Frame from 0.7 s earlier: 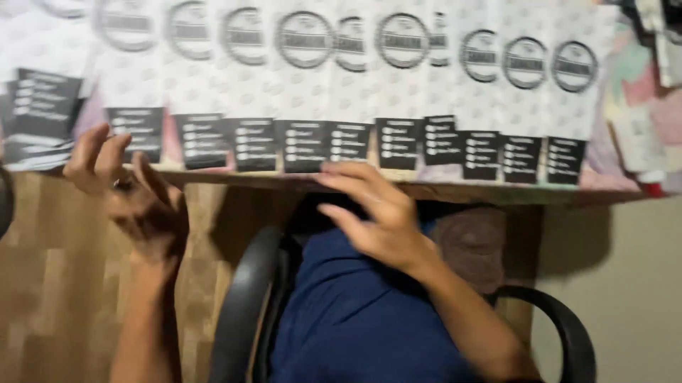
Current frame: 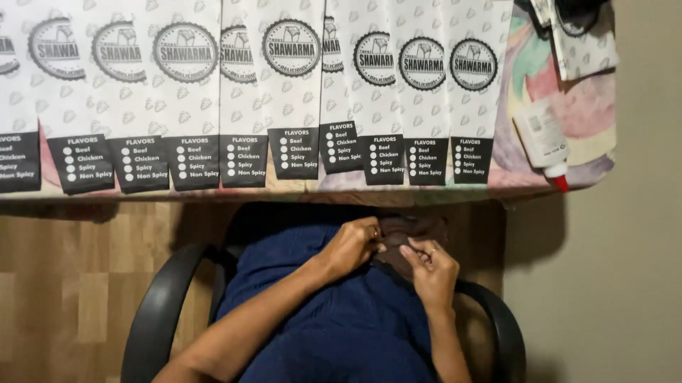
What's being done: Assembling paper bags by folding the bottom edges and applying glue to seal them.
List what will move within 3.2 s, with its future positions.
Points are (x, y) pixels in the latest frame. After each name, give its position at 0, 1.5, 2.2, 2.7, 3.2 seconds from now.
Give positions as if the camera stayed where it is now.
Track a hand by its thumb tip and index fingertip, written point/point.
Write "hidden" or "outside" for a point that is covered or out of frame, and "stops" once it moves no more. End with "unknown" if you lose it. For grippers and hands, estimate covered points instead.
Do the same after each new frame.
white shawarma paper bag: (379, 98) (379, 98) (374, 95) (374, 87) (371, 86)
brown cloth: (408, 243) (378, 224) stops
left hand: (385, 246)/(381, 242) (377, 198)/(357, 199) (365, 173)/(364, 163) (330, 170)/(337, 155) (325, 173)/(329, 146)
right hand: (400, 246)/(410, 240) (406, 183)/(409, 171) (390, 170)/(380, 157) (382, 158)/(379, 142) (346, 167)/(338, 147)

